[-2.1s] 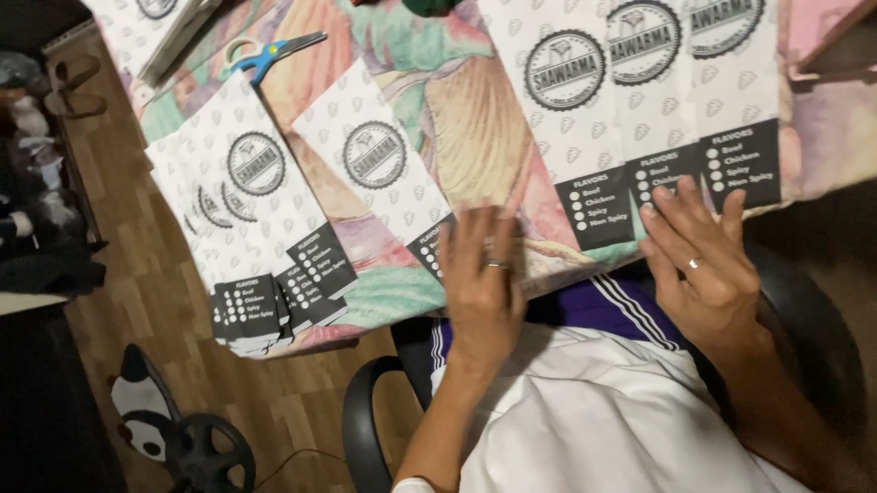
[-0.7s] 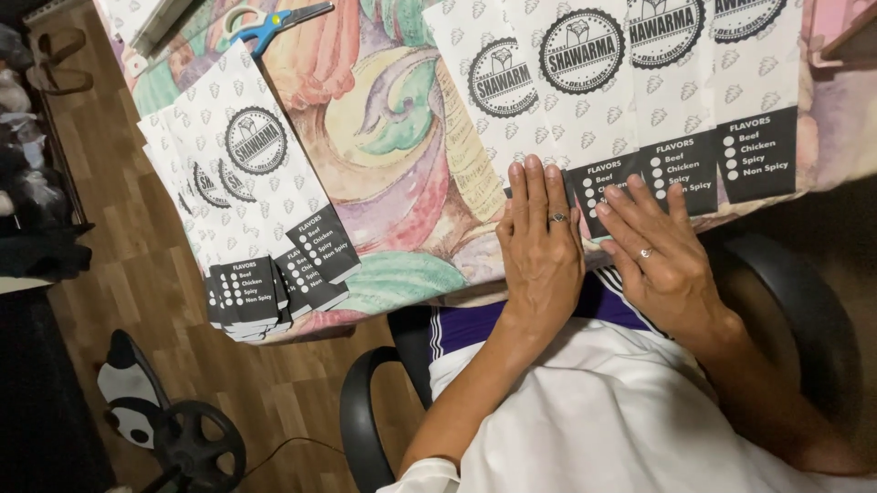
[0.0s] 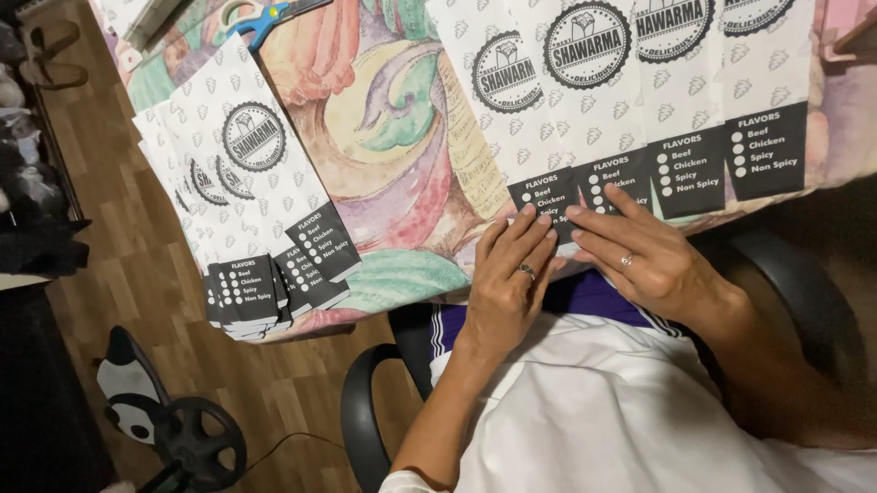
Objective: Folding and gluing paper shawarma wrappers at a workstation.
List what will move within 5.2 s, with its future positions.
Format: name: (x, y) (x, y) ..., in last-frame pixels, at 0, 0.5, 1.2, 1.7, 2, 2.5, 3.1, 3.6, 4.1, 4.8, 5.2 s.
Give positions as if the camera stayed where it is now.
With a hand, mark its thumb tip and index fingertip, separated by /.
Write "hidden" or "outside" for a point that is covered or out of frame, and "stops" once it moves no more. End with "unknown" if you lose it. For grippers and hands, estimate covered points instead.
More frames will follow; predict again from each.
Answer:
white shawarma paper wrapper: (270, 164) (270, 164) (270, 164) (270, 164) (274, 160) (405, 122) (468, 120) (471, 120) (471, 127) (471, 129) (477, 130)
left hand: (561, 257)/(556, 237) (558, 257)/(555, 242) (554, 244)/(551, 232) (376, 238)/(354, 223) (351, 229)/(303, 207) (461, 215)/(410, 186) (517, 227)/(477, 198) (506, 272)/(496, 247) (498, 278)/(502, 261) (496, 258)/(494, 258) (498, 264)/(493, 272)
right hand: (578, 251)/(575, 232) (576, 248)/(580, 238) (581, 225)/(574, 234) (579, 231)/(564, 226) (564, 246)/(539, 225) (570, 239)/(546, 230) (558, 244)/(544, 231) (520, 269)/(506, 249) (521, 270)/(513, 259) (509, 255)/(518, 255) (513, 260)/(523, 262)

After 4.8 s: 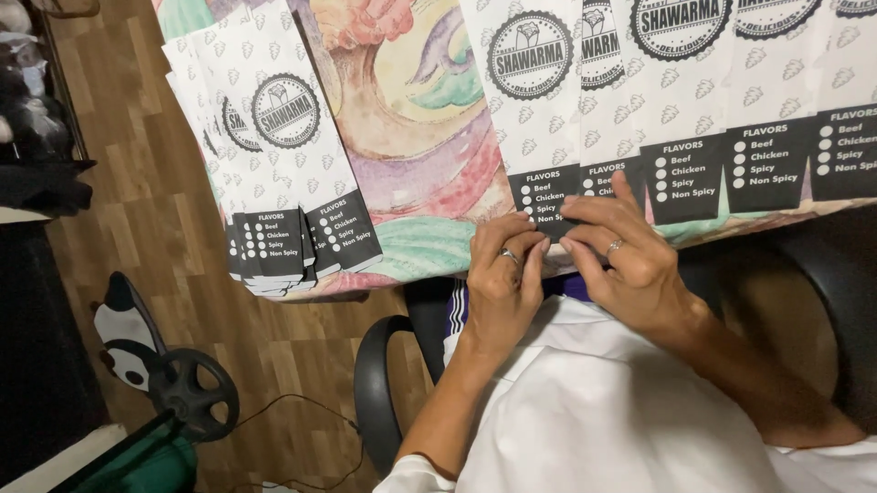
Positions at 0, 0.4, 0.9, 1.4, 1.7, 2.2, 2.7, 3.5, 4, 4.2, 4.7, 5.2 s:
white shawarma paper wrapper: (300, 141) (300, 141) (300, 141) (300, 141) (300, 141) (301, 141) (301, 142) (463, 120) stops
left hand: (544, 238)/(542, 238) (545, 245)/(537, 253) (531, 242)/(531, 248) (514, 246)/(528, 240) (393, 223)/(369, 211) (367, 208)/(308, 199) (373, 206)/(283, 191) (481, 203)/(460, 173) (478, 265)/(470, 252) (488, 275)/(486, 262) (473, 270)/(479, 260) (480, 253)/(478, 254)
right hand: (560, 235)/(569, 237) (563, 242)/(572, 245) (567, 238)/(572, 241) (570, 232)/(568, 231) (579, 242)/(552, 231) (585, 244)/(544, 229) (582, 244)/(546, 228) (580, 245)/(545, 229) (530, 263)/(513, 246) (506, 268)/(501, 254) (504, 263)/(500, 255) (503, 246)/(508, 256)

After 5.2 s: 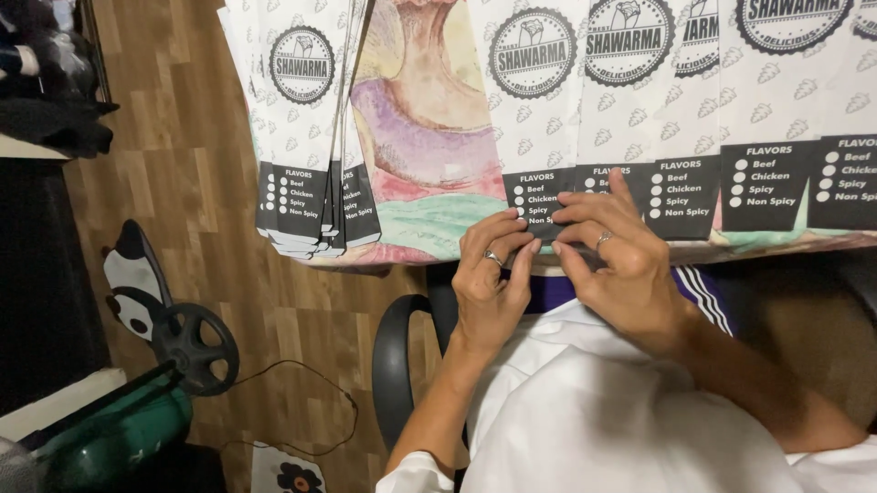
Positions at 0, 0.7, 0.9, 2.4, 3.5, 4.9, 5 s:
white shawarma paper wrapper: (303, 99) (303, 99) (299, 101) (461, 109) (454, 110) stops
left hand: (533, 239)/(530, 241) (447, 243)/(462, 219) (330, 188)/(301, 179) (506, 216)/(496, 196) (471, 250)/(468, 250) (309, 190)/(292, 180) (299, 190)/(293, 184)
right hand: (558, 235)/(563, 246) (573, 236)/(556, 241) (571, 235)/(555, 239) (562, 237)/(550, 235) (484, 249)/(495, 249) stops

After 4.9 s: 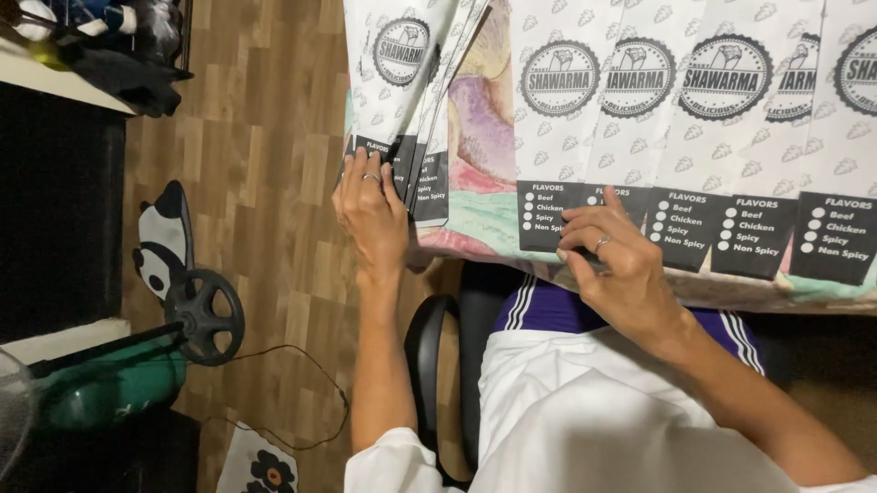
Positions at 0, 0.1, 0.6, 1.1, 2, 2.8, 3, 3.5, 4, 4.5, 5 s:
white shawarma paper wrapper: (393, 82) (395, 84) (464, 101) (468, 101) (484, 101) (487, 100) (487, 102) (491, 106) (493, 108) (490, 109) (488, 116)
left hand: (390, 168)/(375, 157) (382, 166)/(376, 160) (522, 215)/(499, 181) (505, 217)/(498, 189) (505, 229)/(501, 190) (486, 191)/(466, 154) (489, 195)/(466, 156) (499, 204)/(469, 167) (483, 229)/(475, 215) (485, 254)/(485, 233) (475, 252)/(477, 241)
right hand: (557, 247)/(562, 250) (557, 249)/(562, 250) (556, 252)/(560, 251) (557, 251)/(561, 250) (558, 251)/(558, 248) (558, 250)/(560, 250) (557, 251)/(559, 251) (556, 250)/(560, 251) (550, 257)/(552, 256) (478, 250)/(486, 235) (484, 253)/(492, 247)

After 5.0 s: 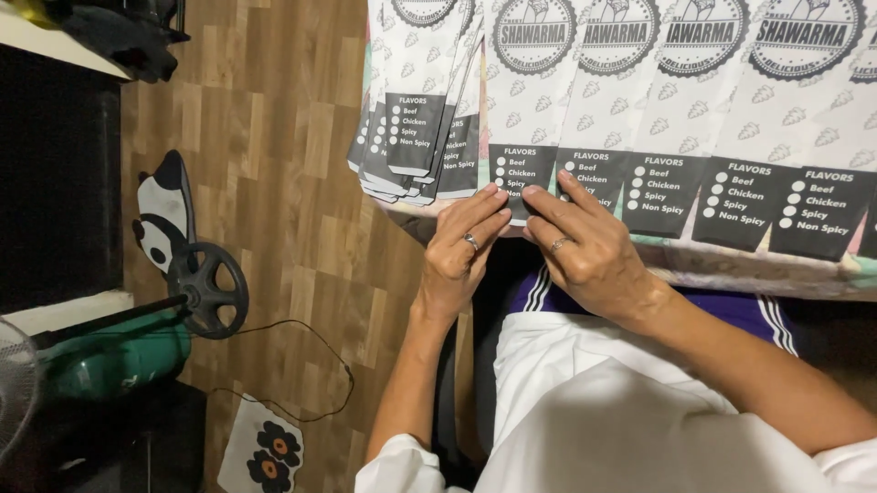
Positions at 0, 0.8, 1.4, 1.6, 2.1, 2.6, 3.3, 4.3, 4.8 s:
left hand: (511, 224)/(514, 212) (519, 213)/(510, 206) (499, 223)/(523, 210) (497, 235)/(515, 210) (862, 223)/outside outside outside outside outside
right hand: (522, 225)/(530, 218) (533, 214)/(538, 214) (573, 221)/(550, 198) (683, 227)/(688, 205) outside outside outside outside outside

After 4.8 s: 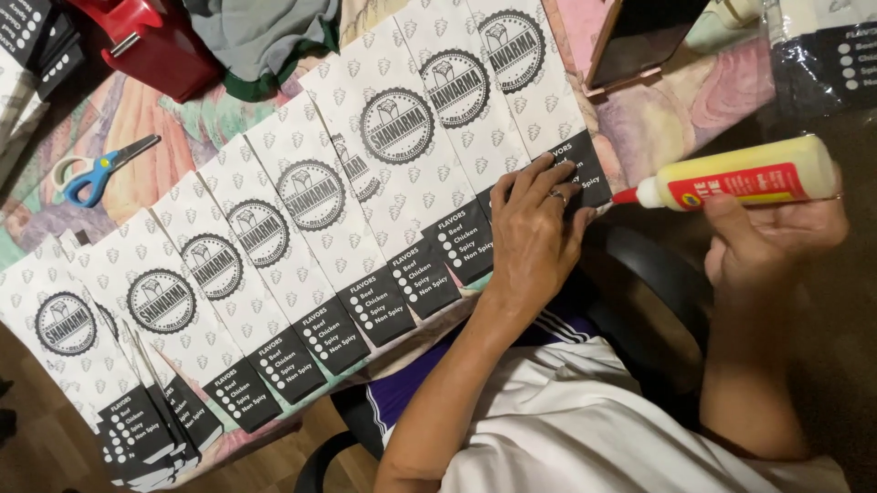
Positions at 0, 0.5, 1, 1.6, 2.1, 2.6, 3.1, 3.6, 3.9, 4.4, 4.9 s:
glue bottle with red nozzle: (737, 178) (701, 188) (690, 188) (702, 191) (608, 232) (669, 210) (603, 236) (603, 232) (673, 206) (587, 240) (530, 270)
left hand: (588, 207)/(577, 190) (563, 213)/(575, 190) (563, 217)/(575, 192) (527, 229)/(526, 223) (539, 265)/(527, 223) (539, 243)/(525, 225) (506, 251)/(523, 222) (501, 258)/(523, 222) (499, 251)/(523, 225) (483, 281)/(472, 257) (482, 293)/(468, 256)
right hand: (714, 190)/(774, 158) (675, 200)/(726, 178) (668, 201)/(726, 173) (686, 208)/(729, 179) (588, 250)/(626, 215) (649, 225)/(701, 199) (583, 253)/(621, 219) (591, 245)/(632, 220) (652, 215)/(698, 198) (576, 255)/(615, 227) (515, 288)/(540, 260)

